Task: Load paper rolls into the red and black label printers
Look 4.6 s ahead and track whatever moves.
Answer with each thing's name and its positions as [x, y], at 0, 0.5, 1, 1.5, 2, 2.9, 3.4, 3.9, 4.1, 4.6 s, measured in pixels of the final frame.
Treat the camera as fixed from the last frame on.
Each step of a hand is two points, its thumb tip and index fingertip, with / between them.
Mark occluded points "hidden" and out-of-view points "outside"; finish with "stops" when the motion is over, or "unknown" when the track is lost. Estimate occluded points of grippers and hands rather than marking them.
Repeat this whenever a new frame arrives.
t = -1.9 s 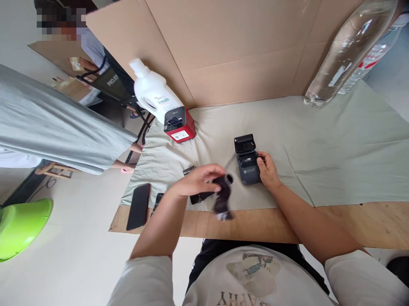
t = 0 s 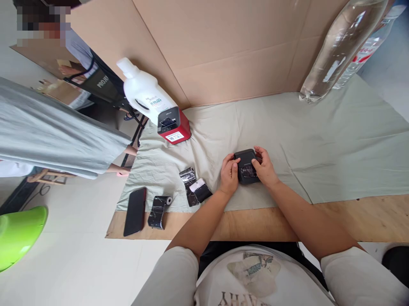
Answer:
small black label printer: [247, 166] [242, 164] [302, 113] [311, 115] stops
red label printer with black lid: [174, 126] [174, 126] [174, 126] [174, 126] [173, 126] [229, 147] [242, 155] stops
left hand: [234, 164]/[240, 159] [218, 162]/[225, 159] [243, 173]/[245, 172] [229, 162]/[226, 155] [159, 129]/[161, 132] [217, 160]/[213, 150] [225, 162]/[219, 151] [227, 164]/[222, 138] [229, 163]/[219, 137] [232, 152]/[235, 146]
right hand: [252, 159]/[253, 147] [233, 180]/[239, 156] [287, 123]/[303, 109] [290, 139]/[306, 128] [220, 143]/[221, 129] [241, 173]/[246, 149] [257, 165]/[262, 146] [247, 165]/[251, 157] [248, 165]/[257, 147] [258, 167]/[250, 156]

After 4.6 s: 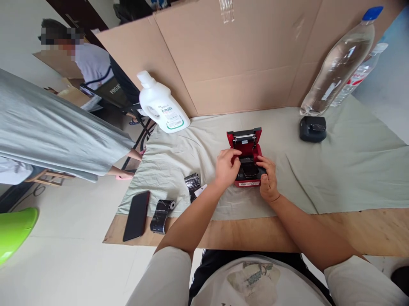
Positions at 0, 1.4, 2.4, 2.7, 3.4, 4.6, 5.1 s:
black paper roll with white core: [247, 163] [166, 184] stops
thin black paper roll: [192, 179] [192, 179] [237, 174] [250, 161] [248, 163] hidden hidden
left hand: [238, 159]/[241, 154] [168, 189]/[171, 178] [242, 180]/[245, 168] [249, 163]/[251, 158] [241, 140]/[241, 134] [238, 174]/[240, 167] [232, 172]/[229, 161]
right hand: [264, 174]/[255, 164] [262, 172]/[256, 164] [260, 172]/[256, 164] [265, 172]/[261, 158] [259, 177]/[252, 169] [243, 180]/[259, 166] [263, 171]/[264, 156]

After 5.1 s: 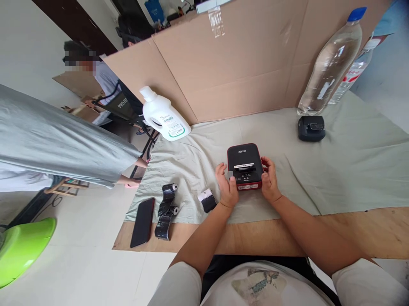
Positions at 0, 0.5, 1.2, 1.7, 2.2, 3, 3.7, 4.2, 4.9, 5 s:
small black label printer: [311, 128] [311, 128] [311, 128] [311, 128] [311, 128] [279, 140] [242, 173] [245, 176] stops
red label printer with black lid: [245, 167] [236, 165] [183, 137] stops
left hand: [231, 176]/[227, 165] [221, 167]/[222, 161] [172, 136]/[174, 136] [225, 155]/[226, 153] [251, 186]/[254, 179] [251, 185]/[253, 177] [241, 177]/[231, 163] [233, 172]/[234, 164] [235, 170]/[236, 162] [235, 170]/[236, 161]
right hand: [261, 173]/[262, 158] [257, 172]/[251, 161] [242, 182]/[238, 179] [244, 180]/[241, 175] [303, 174]/[318, 164] [277, 150]/[287, 135] [246, 181]/[253, 172] [249, 179]/[252, 161] [250, 179]/[253, 161] [251, 177]/[253, 161]

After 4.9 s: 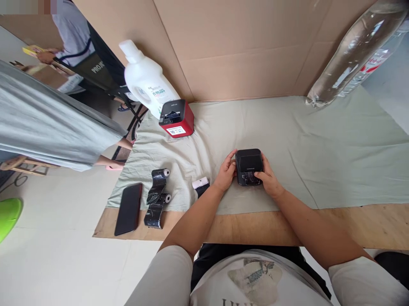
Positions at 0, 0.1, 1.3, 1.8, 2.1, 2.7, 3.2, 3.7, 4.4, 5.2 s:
small black label printer: [249, 167] [249, 167] [257, 174] [261, 176] [257, 176] [256, 174] [257, 173] [257, 176] [258, 175] [259, 178]
black paper roll with dark core: hidden hidden [258, 173] [261, 172] [259, 167] [179, 194] [175, 198] stops
white paper roll with black tail: [200, 183] [200, 183] [200, 183] [200, 183] [200, 183] [200, 183] [245, 177] [261, 170] [259, 170] hidden
left hand: [237, 159]/[237, 150] [237, 159]/[237, 150] [248, 166]/[253, 163] [263, 172]/[263, 172] [255, 172]/[258, 165] [192, 187]/[193, 181] [245, 182]/[247, 173] [259, 173]/[261, 169] [258, 171]/[259, 170] [258, 188]/[259, 183]
right hand: [254, 170]/[256, 150] [255, 168]/[256, 151] [268, 156]/[263, 150] [270, 156]/[263, 151] [270, 157]/[263, 152] [268, 157]/[264, 152] [270, 157]/[263, 151] [271, 156]/[262, 151] [272, 156]/[262, 152] [254, 169]/[255, 160]

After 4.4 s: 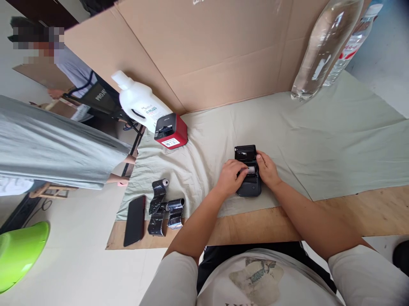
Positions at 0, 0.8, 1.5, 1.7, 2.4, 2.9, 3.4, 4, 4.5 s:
small black label printer: [249, 174] [249, 177] [247, 178] [244, 175] [283, 117] [295, 109] [302, 113] stops
red label printer with black lid: [171, 131] [171, 131] [171, 131] [171, 131] [171, 131] [171, 131] [169, 132] [202, 141] [236, 168]
left hand: [247, 171]/[249, 170] [249, 187]/[250, 183] [235, 181]/[232, 170] [214, 173]/[221, 167] [257, 196]/[261, 180] [250, 201]/[252, 181] [153, 136]/[154, 136] [188, 152]/[189, 146] [222, 187]/[218, 174]
right hand: [258, 154]/[252, 151] [243, 170]/[244, 161] [243, 171]/[248, 157] [234, 185]/[243, 161] [277, 126]/[290, 103] [284, 114]/[299, 98] [176, 144]/[179, 125] [212, 165]/[215, 139] [251, 204]/[255, 178]

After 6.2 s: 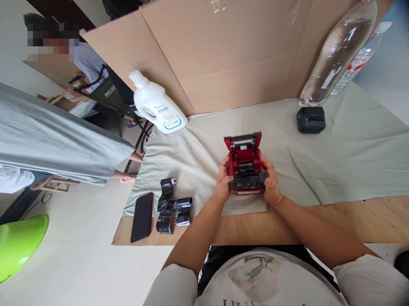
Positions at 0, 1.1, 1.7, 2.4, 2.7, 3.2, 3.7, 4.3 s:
black paper roll with white core: [168, 184] [168, 184] [168, 182] [223, 197] [250, 168] stops
thin black paper roll: [246, 168] [236, 161] [183, 186] stops
left hand: [234, 175]/[230, 156] [236, 163]/[234, 156] [172, 183]/[178, 174] [224, 202]/[227, 186] [248, 170]/[251, 163] [248, 170]/[251, 164] [248, 170]/[251, 163] [251, 164]/[250, 163]

